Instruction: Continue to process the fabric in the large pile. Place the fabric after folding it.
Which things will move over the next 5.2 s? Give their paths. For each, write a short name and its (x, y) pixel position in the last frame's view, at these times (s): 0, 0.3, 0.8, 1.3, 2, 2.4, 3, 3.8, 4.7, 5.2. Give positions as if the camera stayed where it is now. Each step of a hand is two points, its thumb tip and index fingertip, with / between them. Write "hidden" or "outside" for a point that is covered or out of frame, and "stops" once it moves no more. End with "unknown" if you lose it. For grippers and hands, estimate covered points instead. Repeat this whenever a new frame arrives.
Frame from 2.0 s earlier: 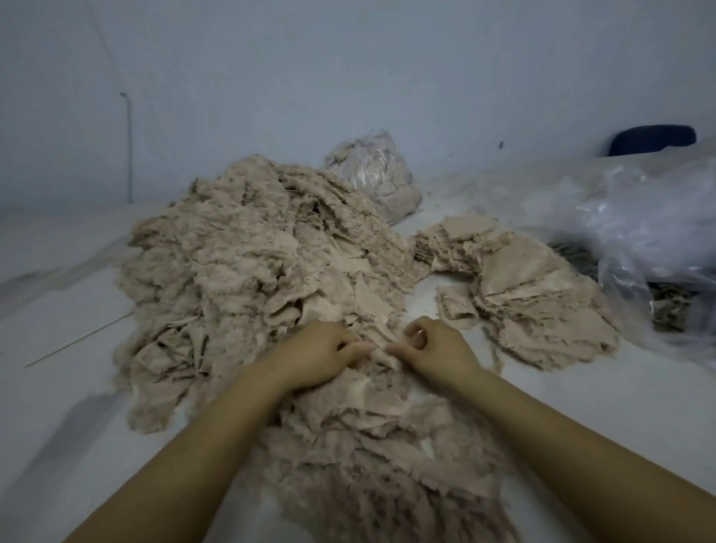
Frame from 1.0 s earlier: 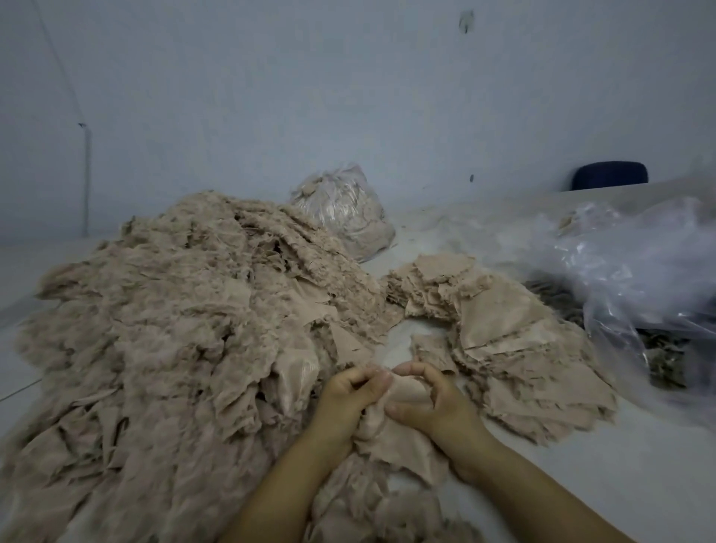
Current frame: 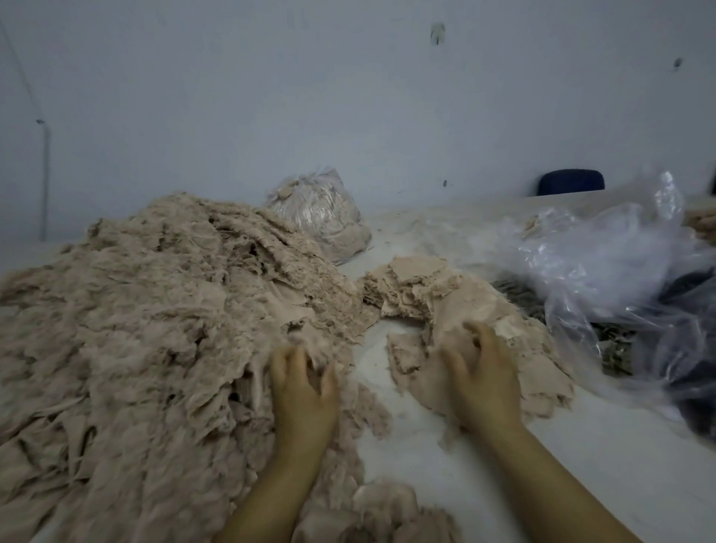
smooth beige fabric piece: (445, 375) (464, 377) (464, 377) (464, 377) hidden hidden hidden hidden hidden hidden
triangular beige fabric piece: (304, 349) (331, 377) (361, 396) (373, 422) (411, 367) (458, 361) (468, 370) stops
frayed beige fabric piece: hidden hidden hidden hidden hidden hidden (294, 432) (314, 435) (330, 444) (273, 383)
left hand: (331, 365)/(311, 356) (317, 371)/(341, 361) (330, 361)/(334, 355) (366, 373)/(373, 387) (325, 354)/(330, 375) (301, 360)/(311, 369) (275, 370)/(268, 398) (329, 368)/(341, 383) (319, 351)/(319, 381) (290, 324)/(298, 337)
right hand: (445, 346)/(455, 334) (383, 375)/(378, 367) (369, 364)/(373, 367) (373, 360)/(366, 379) (439, 322)/(435, 349) (468, 320)/(471, 323) (338, 414)/(358, 446) (323, 391)/(330, 397) (336, 388)/(355, 432) (363, 396)/(383, 435)

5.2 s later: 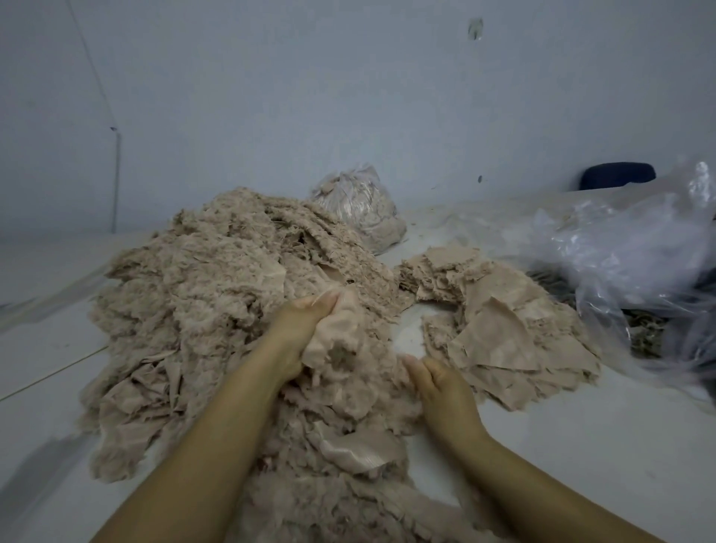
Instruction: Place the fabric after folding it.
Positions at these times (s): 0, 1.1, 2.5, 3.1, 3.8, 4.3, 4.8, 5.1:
frayed beige fabric piece: (333, 334) (366, 348) (497, 349) (497, 349) (497, 349) (497, 349) (497, 349) hidden
frayed beige fabric piece: hidden hidden (353, 389) (353, 389) (403, 351) (389, 342) (395, 348) (426, 354)
left hand: (341, 294)/(347, 306) (357, 296)/(343, 324) (352, 410)/(351, 385) (343, 369)/(356, 377) (356, 345)/(346, 362) (393, 360)/(377, 355) (392, 373)/(383, 340) (341, 358)/(342, 358)
right hand: (402, 356)/(420, 389) (378, 355)/(395, 394) (423, 346)/(420, 341) (368, 368)/(389, 382) (441, 336)/(434, 345) (401, 331)/(390, 336) (401, 350)/(388, 356) (439, 335)/(435, 356)

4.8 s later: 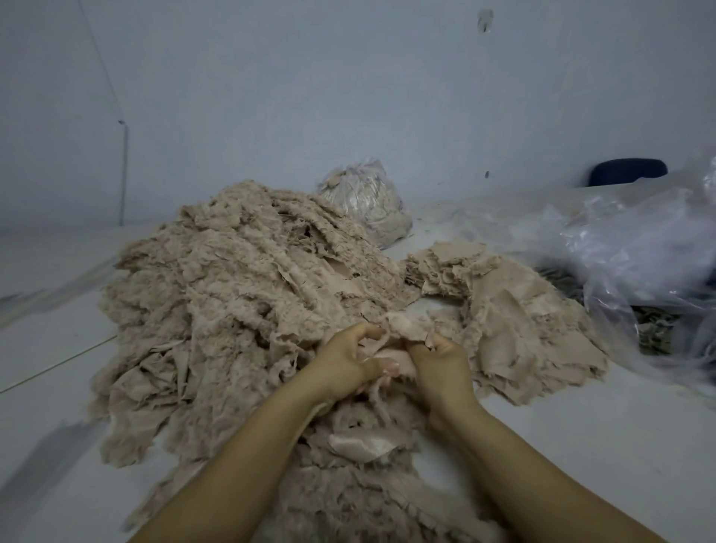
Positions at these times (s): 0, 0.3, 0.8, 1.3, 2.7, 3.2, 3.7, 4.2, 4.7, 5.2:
frayed beige fabric piece: (401, 341) (432, 348) (425, 339) (506, 346) (506, 346) hidden hidden hidden hidden hidden
small beige fabric scrap: hidden hidden hidden hidden (410, 356) (476, 351) (476, 351) (476, 351) hidden hidden
fuzzy beige fabric piece: hidden hidden hidden hidden hidden (352, 427) (359, 408) (387, 395) (454, 347) (474, 381)
left hand: (397, 366)/(389, 333) (346, 350)/(348, 351) (377, 348)/(379, 341) (338, 412)/(356, 391) (388, 398)/(390, 401) (331, 425)/(330, 409) (360, 407)/(360, 350) (358, 352)/(357, 380) (394, 428)/(388, 407) (366, 358)/(355, 385)
right hand: (406, 343)/(394, 349) (445, 329)/(441, 350) (448, 325)/(449, 348) (451, 362)/(436, 337) (427, 342)/(432, 351) (392, 426)/(379, 421) (369, 369)/(378, 388) (420, 330)/(416, 355) (467, 301)/(457, 307) (378, 370)/(387, 386)

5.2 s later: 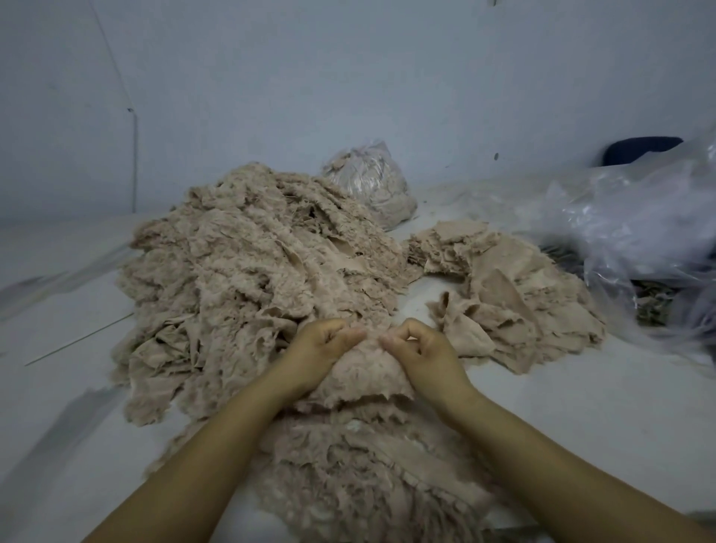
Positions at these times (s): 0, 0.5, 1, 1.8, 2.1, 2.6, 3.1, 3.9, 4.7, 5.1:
fuzzy beige fabric piece: (364, 372) (401, 356) (467, 304) stops
bunch of shredded beige fabric strips: (375, 472) (375, 472) (375, 472) (375, 472) (366, 477) (332, 443) (328, 480) (328, 480) hidden hidden
smooth beige fabric piece: hidden hidden hidden hidden hidden hidden hidden (370, 368) (385, 326) (365, 332)
left hand: (365, 326)/(354, 350) (350, 304)/(350, 334) (376, 391)/(380, 370) (356, 328)/(351, 333) (341, 416)/(341, 417) (313, 321)/(293, 366) (314, 419)/(300, 412) (344, 350)/(351, 342) (373, 315)/(377, 315) (333, 294)/(344, 300)
right hand: (377, 337)/(385, 352) (412, 315)/(400, 320) (457, 293)/(492, 282) (385, 329)/(396, 344) (347, 451)/(365, 437) (356, 414)/(354, 406) (346, 371)/(331, 374) (393, 404)/(398, 402) (381, 324)/(382, 319) (406, 311)/(410, 316)

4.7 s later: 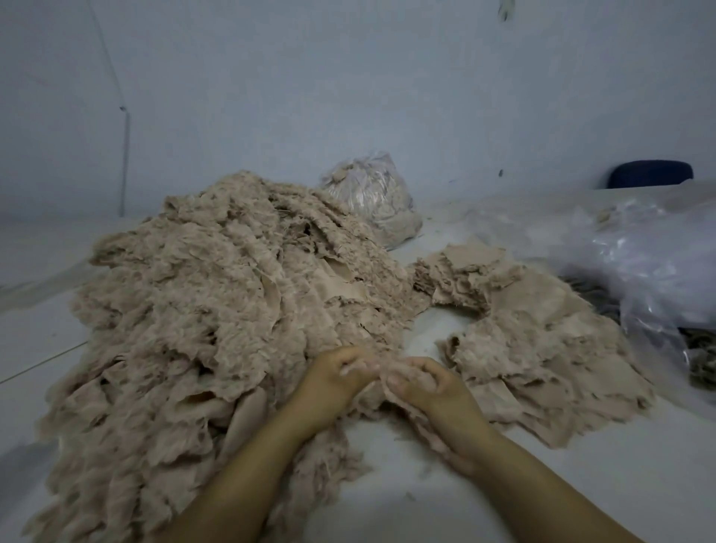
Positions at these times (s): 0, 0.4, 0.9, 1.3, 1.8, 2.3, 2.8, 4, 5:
smooth beige fabric piece: (392, 381) (366, 388) (336, 386) (370, 410) (375, 410) (365, 412) (384, 417) (454, 351) (454, 351)
smooth beige fabric piece: hidden hidden hidden hidden hidden hidden hidden (376, 392) (379, 411)
left hand: (376, 362)/(382, 363) (329, 333)/(342, 340) (301, 334)/(326, 334) (382, 354)/(381, 381) (380, 349)/(388, 367) (369, 355)/(376, 363) (376, 356)/(389, 376) (365, 349)/(388, 371) (374, 358)/(374, 374)
right hand: (386, 377)/(387, 369) (417, 360)/(420, 366) (385, 402)/(397, 412) (369, 381)/(379, 360) (389, 366)/(395, 374) (403, 359)/(418, 399) (388, 366)/(407, 386) (384, 370)/(378, 368) (369, 392)/(371, 392)

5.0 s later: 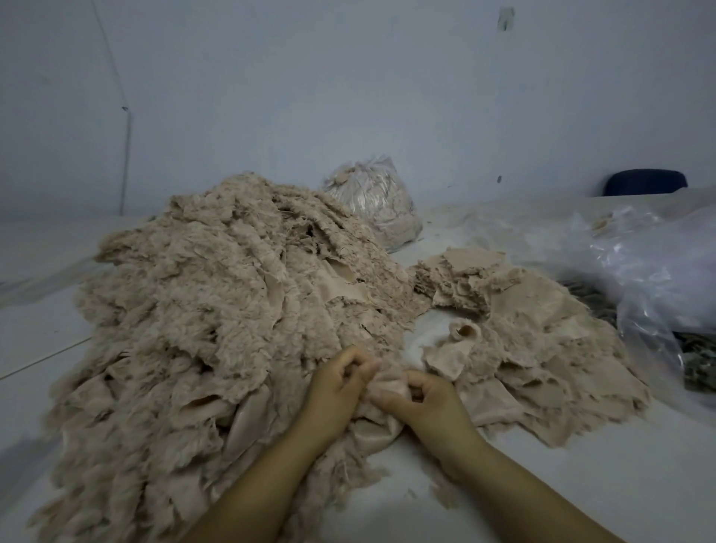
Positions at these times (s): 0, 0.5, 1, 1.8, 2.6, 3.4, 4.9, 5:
smooth beige fabric piece: (380, 409) (380, 408) (393, 408) (392, 408) (406, 398) (433, 369) (472, 357) (472, 357)
long fuzzy beige fabric piece: hidden hidden hidden hidden hidden (346, 433) (364, 434) (367, 433)
left hand: (376, 357)/(376, 373) (354, 344)/(363, 359) (378, 353)/(382, 375) (384, 362)/(395, 361) (409, 386)/(407, 384) (362, 355)/(362, 374) (371, 365)/(378, 378) (372, 362)/(370, 381)
right hand: (371, 390)/(373, 390) (388, 358)/(388, 392) (390, 361)/(389, 371) (386, 381)/(379, 388) (416, 350)/(399, 372) (477, 324)/(461, 343) (381, 366)/(384, 374) (373, 378)/(381, 388)

